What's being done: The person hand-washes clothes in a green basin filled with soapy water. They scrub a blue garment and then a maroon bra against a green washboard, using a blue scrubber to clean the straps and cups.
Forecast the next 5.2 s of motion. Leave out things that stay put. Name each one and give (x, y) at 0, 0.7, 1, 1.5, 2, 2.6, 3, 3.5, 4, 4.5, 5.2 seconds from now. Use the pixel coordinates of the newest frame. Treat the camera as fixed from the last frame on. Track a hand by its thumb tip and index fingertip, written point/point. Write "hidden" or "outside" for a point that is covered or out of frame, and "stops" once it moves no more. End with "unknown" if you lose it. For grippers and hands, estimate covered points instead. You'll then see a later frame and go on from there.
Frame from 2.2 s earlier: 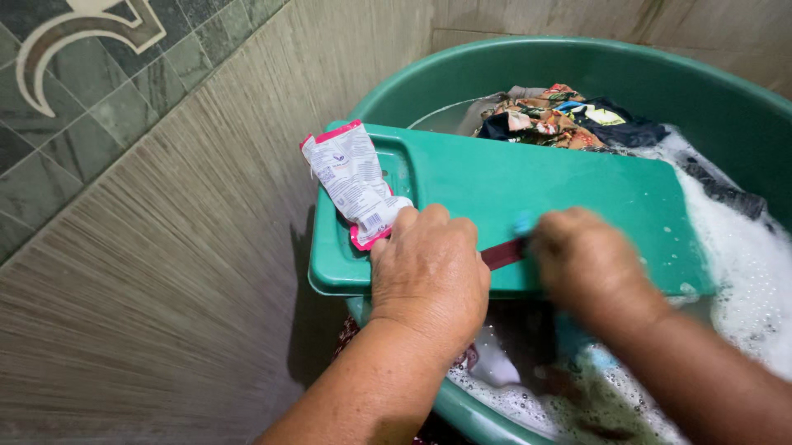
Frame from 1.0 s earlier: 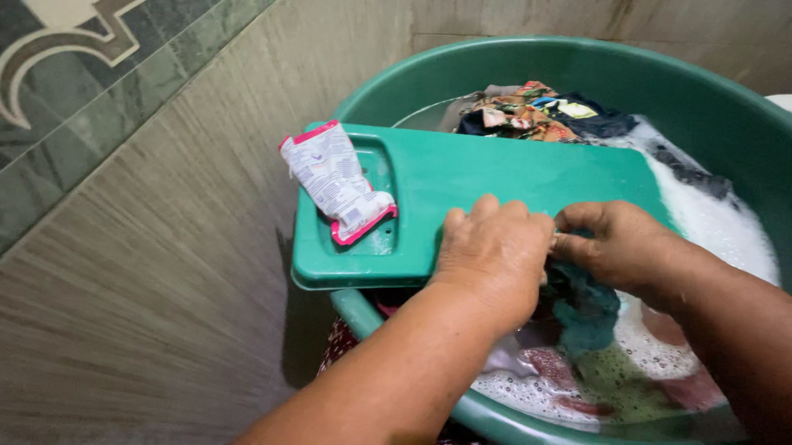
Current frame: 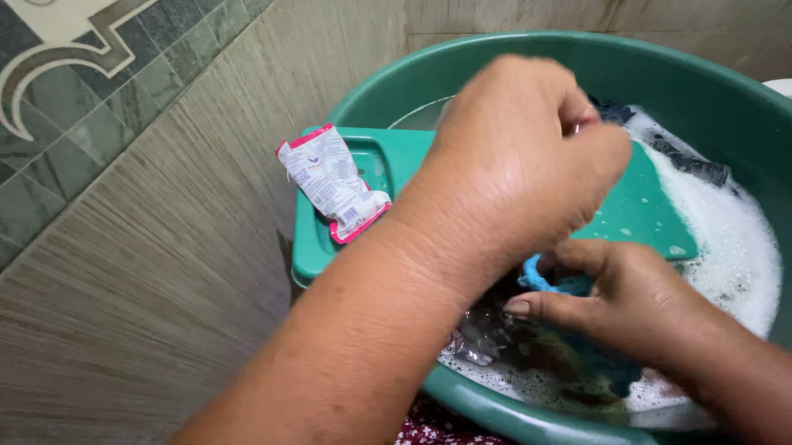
maroon bra: (495, 303) (496, 289) (497, 309) (492, 313) (493, 315) (472, 330) (469, 323) stops
blue net scrubber: (563, 290) (592, 349) (657, 329) (659, 289) (616, 285) (597, 298) (553, 306) (537, 304) (543, 297) (537, 304) (545, 300)
left hand: (603, 136)/(587, 144) (618, 47)/(588, 123) (507, 78)/(505, 103) (467, 167)/(461, 182) (438, 221)/(431, 214) (442, 222)/(438, 219) (445, 237)/(438, 222) (434, 236)/(439, 223) stops
right hand: (520, 307)/(529, 271) (541, 276)/(537, 257) (591, 277)/(623, 251) (613, 204)/(614, 219) (552, 232)/(571, 226) (579, 278)/(572, 270) (512, 231)/(508, 215) (492, 220)/(491, 210) (491, 213)/(492, 206) (482, 215)/(484, 208) (493, 210)/(495, 202)

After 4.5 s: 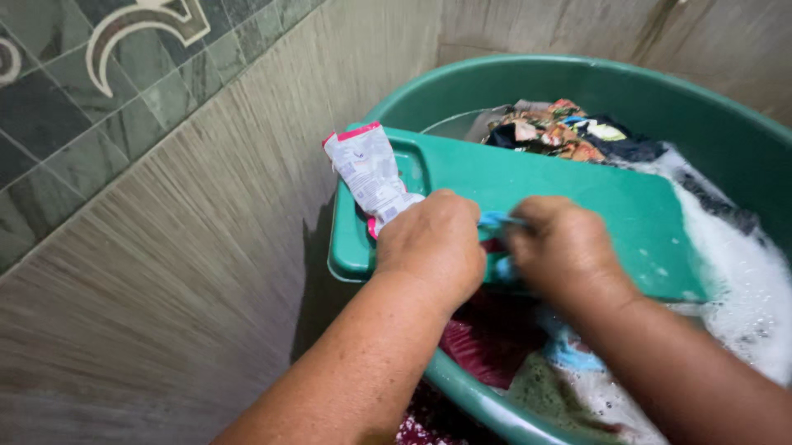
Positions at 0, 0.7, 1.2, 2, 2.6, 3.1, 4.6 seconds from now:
maroon bra: (489, 340) (485, 344) (484, 343) (491, 341) (513, 338) (585, 299) (569, 301)
blue net scrubber: (563, 334) (571, 331) (567, 334) (587, 324) (679, 327) (707, 356) (707, 356)
left hand: (467, 250)/(468, 237) (466, 252)/(468, 240) (465, 249)/(468, 238) (462, 256)/(465, 246) (519, 255)/(507, 243) (612, 247)/(591, 258) (548, 276)/(534, 276)
right hand: (512, 239)/(514, 231) (523, 235)/(525, 227) (527, 237)/(530, 231) (567, 245)/(566, 235) (574, 288)/(582, 275) (638, 202)/(614, 200) (688, 252)/(683, 236)

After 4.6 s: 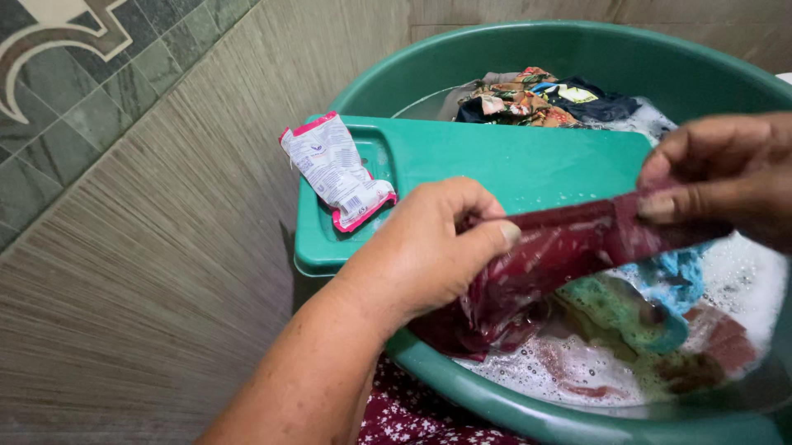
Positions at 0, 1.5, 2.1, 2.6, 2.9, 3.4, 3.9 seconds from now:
maroon bra: (538, 260) (476, 285) (479, 278) (482, 271) (479, 280) (481, 278) (469, 304)
blue net scrubber: (662, 282) (508, 294) (524, 291) (533, 279) (529, 291) (528, 289) (513, 306)
left hand: (508, 237)/(497, 239) (451, 238)/(447, 231) (451, 243)/(447, 237) stops
right hand: (650, 197)/(645, 182) (480, 240)/(477, 226) (486, 201)/(486, 194) (495, 202)/(492, 192) (490, 205)/(484, 196) (495, 211)/(484, 204) (493, 226)/(480, 223)

